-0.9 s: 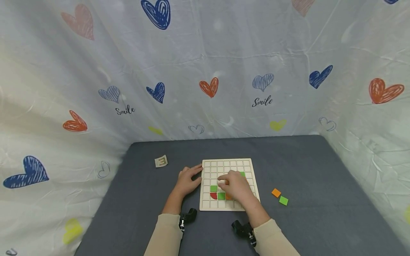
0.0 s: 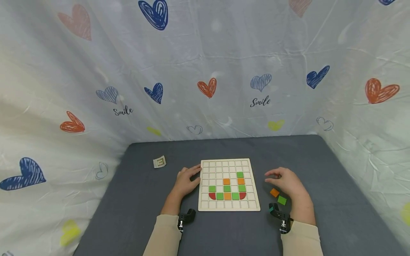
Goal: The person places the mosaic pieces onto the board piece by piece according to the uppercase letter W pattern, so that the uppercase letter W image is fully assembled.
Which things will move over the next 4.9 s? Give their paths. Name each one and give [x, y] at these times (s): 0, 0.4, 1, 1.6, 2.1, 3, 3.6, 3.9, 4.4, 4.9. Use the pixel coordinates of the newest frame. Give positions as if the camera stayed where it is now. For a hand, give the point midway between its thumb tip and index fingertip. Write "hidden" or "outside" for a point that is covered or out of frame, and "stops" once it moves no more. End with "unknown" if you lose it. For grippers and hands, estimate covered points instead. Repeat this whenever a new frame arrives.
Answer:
orange square mosaic tile: [274, 193] [273, 192] [272, 191] [269, 184] [257, 171] [221, 173] [213, 181] stops
right hand: [264, 179] [274, 193] [271, 193] [270, 186] [257, 174] [222, 175] [213, 181] [213, 184] stops

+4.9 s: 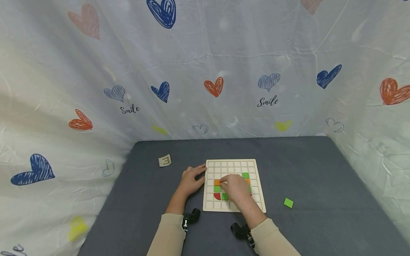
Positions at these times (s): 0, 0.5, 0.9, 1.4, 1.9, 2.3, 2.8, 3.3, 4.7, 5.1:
green square mosaic tile: [288, 203] [288, 203] [288, 203] [288, 203] [288, 203] [288, 203] [288, 203] [287, 203] [257, 174] [238, 169]
right hand: [218, 185] [218, 183] [216, 184] [220, 180] [236, 179] [259, 186] [287, 203] [288, 207] [258, 177] [239, 170]

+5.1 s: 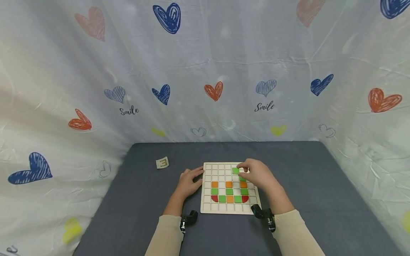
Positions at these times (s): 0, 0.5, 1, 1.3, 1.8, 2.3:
green square mosaic tile: [236, 171] [218, 172] [216, 177] stops
right hand: [236, 172] [218, 173] [215, 178] [214, 178] [214, 177] [243, 170]

